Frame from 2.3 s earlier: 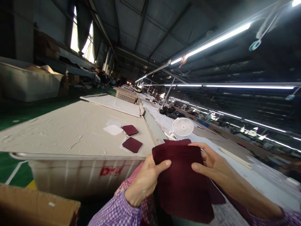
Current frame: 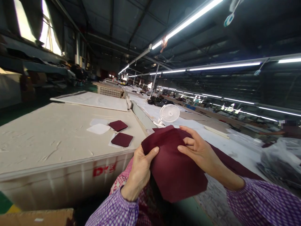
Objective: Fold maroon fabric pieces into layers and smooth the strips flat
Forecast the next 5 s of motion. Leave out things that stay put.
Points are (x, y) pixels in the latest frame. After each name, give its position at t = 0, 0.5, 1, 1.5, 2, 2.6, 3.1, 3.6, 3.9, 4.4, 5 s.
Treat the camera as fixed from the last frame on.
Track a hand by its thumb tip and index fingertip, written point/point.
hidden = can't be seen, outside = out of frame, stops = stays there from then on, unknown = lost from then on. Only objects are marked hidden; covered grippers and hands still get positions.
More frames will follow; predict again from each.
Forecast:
large maroon fabric piece stack: (176, 164) (241, 138) (205, 176) (201, 172) (198, 171) (200, 171) (199, 170) (200, 171) (199, 173) (200, 173) (202, 173)
left hand: (161, 147)/(158, 140) (163, 149)/(161, 142) (172, 159)/(178, 154) (179, 165)/(185, 161) (171, 152)/(177, 151) (193, 167)/(200, 167) (186, 170)/(189, 174) (188, 163)/(191, 159) (191, 165)/(192, 163) (191, 167)/(191, 162) (190, 167)/(191, 160)
right hand: (178, 144)/(178, 128) (238, 131)/(233, 122) (203, 161)/(201, 154) (199, 160)/(197, 152) (199, 159)/(197, 154) (199, 160)/(197, 153) (199, 160)/(197, 154) (199, 160)/(196, 152) (198, 160)/(192, 149) (198, 161)/(195, 153) (199, 159)/(209, 159)

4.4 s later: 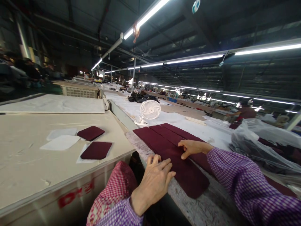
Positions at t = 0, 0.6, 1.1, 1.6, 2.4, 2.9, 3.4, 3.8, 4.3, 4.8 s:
right hand: (183, 159)/(179, 151) (183, 158)/(193, 155) (184, 157)/(192, 154) (182, 154)/(179, 154) (182, 156)/(186, 156) (182, 157)/(185, 156) (182, 156)/(186, 156) (184, 156)/(187, 153) (180, 155)/(175, 150) (183, 155)/(186, 154)

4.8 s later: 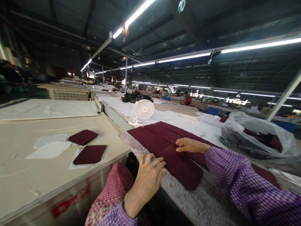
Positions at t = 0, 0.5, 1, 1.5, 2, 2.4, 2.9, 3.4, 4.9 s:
left hand: (165, 168)/(168, 164) (165, 169)/(168, 164) (164, 169)/(168, 164) (164, 169)/(168, 164) (163, 168)/(166, 161) (156, 163)/(161, 155) (160, 164)/(164, 158) (169, 171)/(172, 166) (168, 171)/(171, 166)
right hand: (176, 150)/(180, 150) (182, 156)/(189, 153) (183, 156)/(179, 149) (180, 157)/(178, 152) (184, 157)/(190, 155) (185, 157)/(189, 155) (185, 158)/(189, 156) (185, 159)/(176, 149) (188, 160)/(179, 150)

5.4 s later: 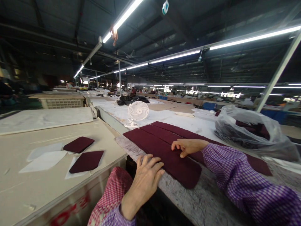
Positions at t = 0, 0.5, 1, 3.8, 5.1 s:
small maroon fabric piece stack: (87, 161) (87, 161) (87, 161) (58, 154) (56, 206)
left hand: (163, 170)/(166, 165) (162, 170)/(165, 162) (163, 170)/(166, 164) (38, 162)/(42, 151) (63, 202)/(65, 186)
right hand: (183, 157)/(173, 151) (184, 159)/(180, 152) (179, 153)/(174, 145) unknown

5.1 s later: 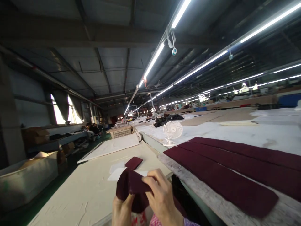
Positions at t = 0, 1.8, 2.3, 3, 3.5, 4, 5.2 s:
small maroon fabric piece stack: (133, 188) hidden hidden (147, 218) (135, 193) (138, 194) (142, 190)
left hand: (135, 188)/(134, 182) (104, 180)/(118, 171) (106, 180)/(122, 170) (105, 199)/(114, 174) (130, 186)/(134, 185) (131, 187)/(135, 186) (134, 181)/(140, 180)

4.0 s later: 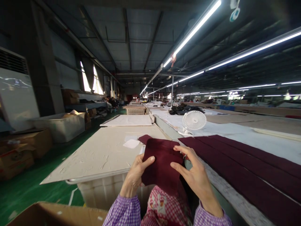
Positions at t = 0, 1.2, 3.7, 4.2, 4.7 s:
large maroon fabric piece stack: hidden hidden (185, 176) (176, 170) (194, 182)
small maroon fabric piece stack: (162, 165) (157, 163) hidden hidden (140, 162)
left hand: (156, 158)/(158, 158) (151, 153)/(156, 155) unknown
right hand: (173, 161)/(176, 148) (164, 163)/(161, 162) (187, 165)/(182, 156) (182, 168)/(180, 159) (198, 163)/(191, 159)

